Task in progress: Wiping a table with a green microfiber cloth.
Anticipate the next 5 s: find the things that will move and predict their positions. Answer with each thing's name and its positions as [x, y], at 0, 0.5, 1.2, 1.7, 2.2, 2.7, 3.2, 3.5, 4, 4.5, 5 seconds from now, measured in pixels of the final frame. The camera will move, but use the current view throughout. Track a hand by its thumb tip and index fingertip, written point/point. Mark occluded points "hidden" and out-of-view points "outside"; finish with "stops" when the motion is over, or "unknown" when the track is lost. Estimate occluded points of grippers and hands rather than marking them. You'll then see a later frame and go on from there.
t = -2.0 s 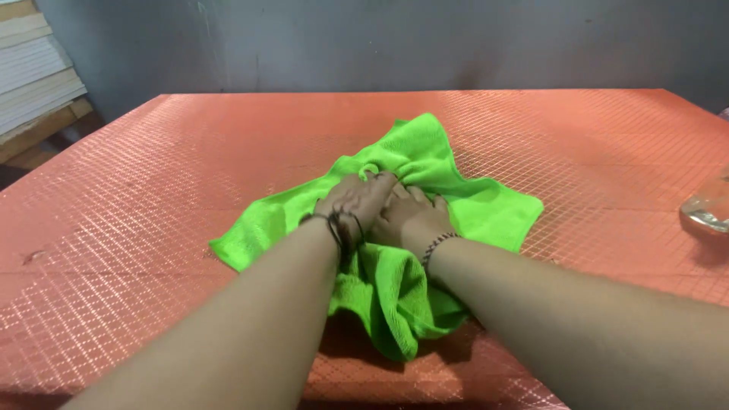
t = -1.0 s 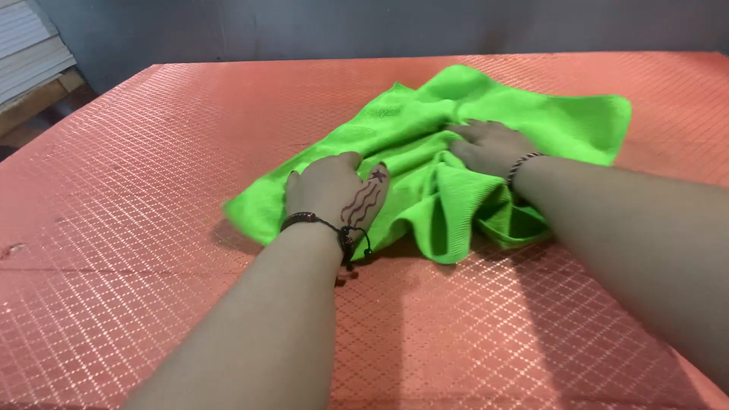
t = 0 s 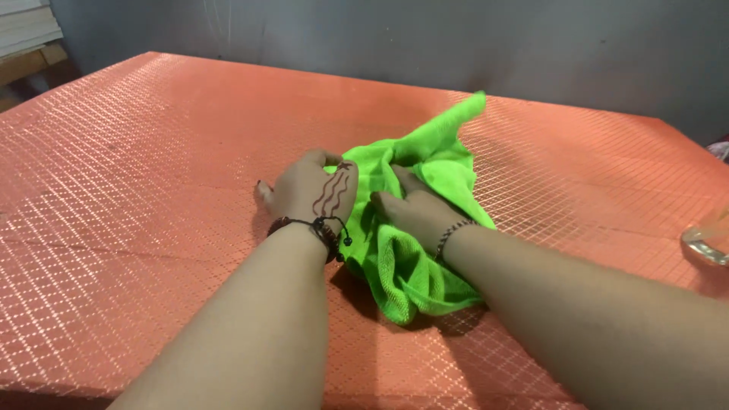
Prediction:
green microfiber cloth: [416, 211] [407, 171] [488, 166] [491, 186] [396, 191] [413, 139] [468, 140] [479, 153] [421, 190] [378, 189] [404, 160]
left hand: [347, 163]/[339, 162] [350, 173]/[342, 167] [325, 152]/[334, 150] [268, 124]/[289, 124] [137, 110]/[256, 63] [138, 112]/[280, 53] [163, 90]/[295, 52] [203, 98]/[268, 79] [185, 98]/[256, 86] [197, 102]/[265, 94] [209, 109]/[273, 100]
right hand: [377, 195]/[389, 165] [390, 168]/[402, 144] [489, 160]/[497, 161] [480, 177]/[496, 172] [359, 183]/[373, 159] [386, 138]/[399, 123] [478, 133]/[495, 128] [497, 156]/[517, 150] [409, 186]/[439, 150] [317, 201]/[327, 152] [394, 152]/[405, 129]

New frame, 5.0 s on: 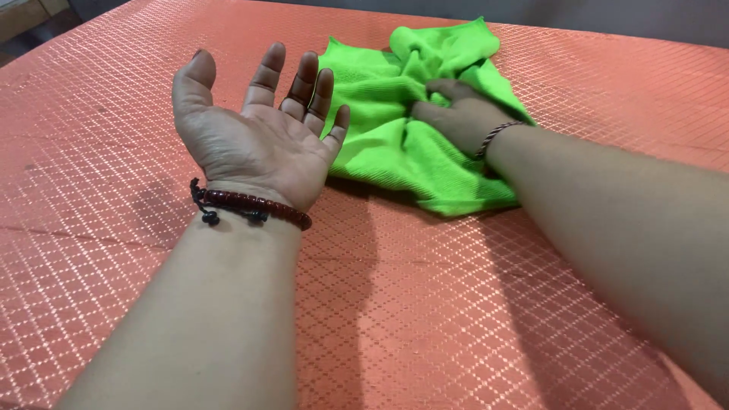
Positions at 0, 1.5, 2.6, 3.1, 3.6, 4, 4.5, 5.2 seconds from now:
green microfiber cloth: [424, 120] [409, 168] [463, 113] [457, 157] [474, 152] [447, 125] [383, 109] [510, 210]
left hand: [201, 53]/[277, 44] [206, 42]/[285, 39] [272, 58]/[331, 65] [389, 79]/[380, 64] [518, 198]/[461, 108] [502, 147]/[449, 93] [407, 125]/[373, 86] [573, 252]/[553, 158]
right hand: [413, 110]/[426, 84] [354, 156]/[378, 122] [473, 116]/[480, 94] [448, 173]/[441, 143] [722, 81]/[643, 79] outside/[672, 87] [706, 95]/[621, 95] [686, 91]/[622, 97]

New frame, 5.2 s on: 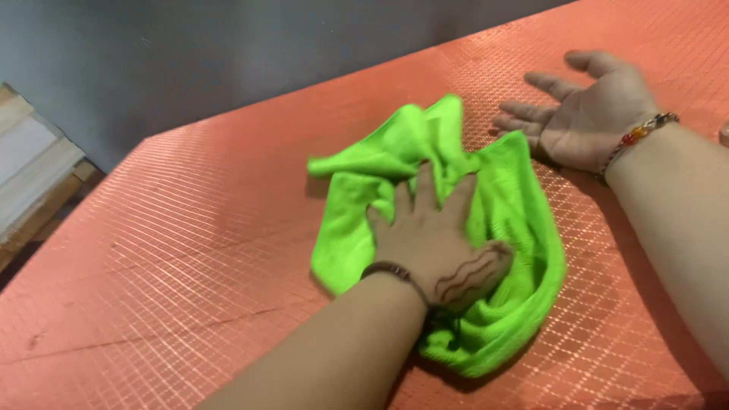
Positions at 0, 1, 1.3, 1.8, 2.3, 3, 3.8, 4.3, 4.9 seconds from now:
green microfiber cloth: [444, 228] [321, 172] [296, 192] [278, 219] [430, 191] [310, 172] [294, 207] [429, 175] [324, 169]
left hand: [508, 249]/[467, 168] [368, 164]/[326, 143] [345, 183]/[299, 167] [329, 206]/[283, 191] [494, 203]/[444, 154] [348, 172]/[315, 152] [344, 199]/[303, 181] [494, 188]/[452, 146] [393, 175]/[356, 153]
right hand: [568, 63]/[529, 79] [642, 77]/[598, 81] [630, 80]/[596, 83] [590, 75]/[566, 74] [574, 72]/[552, 76] [585, 89]/[563, 84] [584, 80]/[568, 76] [604, 77]/[580, 73] [610, 87]/[581, 82]

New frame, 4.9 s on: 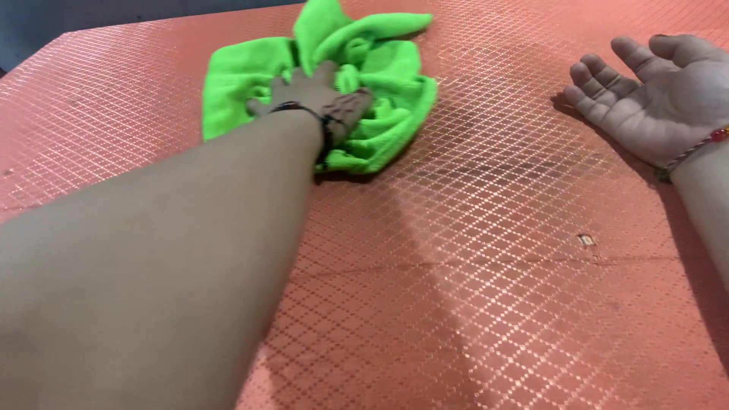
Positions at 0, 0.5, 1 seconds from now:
green microfiber cloth: [319, 91] [253, 104] [308, 128]
left hand: [399, 111]/[357, 80] [319, 109]/[274, 89] [379, 129]/[324, 102]
right hand: [656, 48]/[622, 40] [669, 26]/[629, 21] [648, 29]/[619, 21]

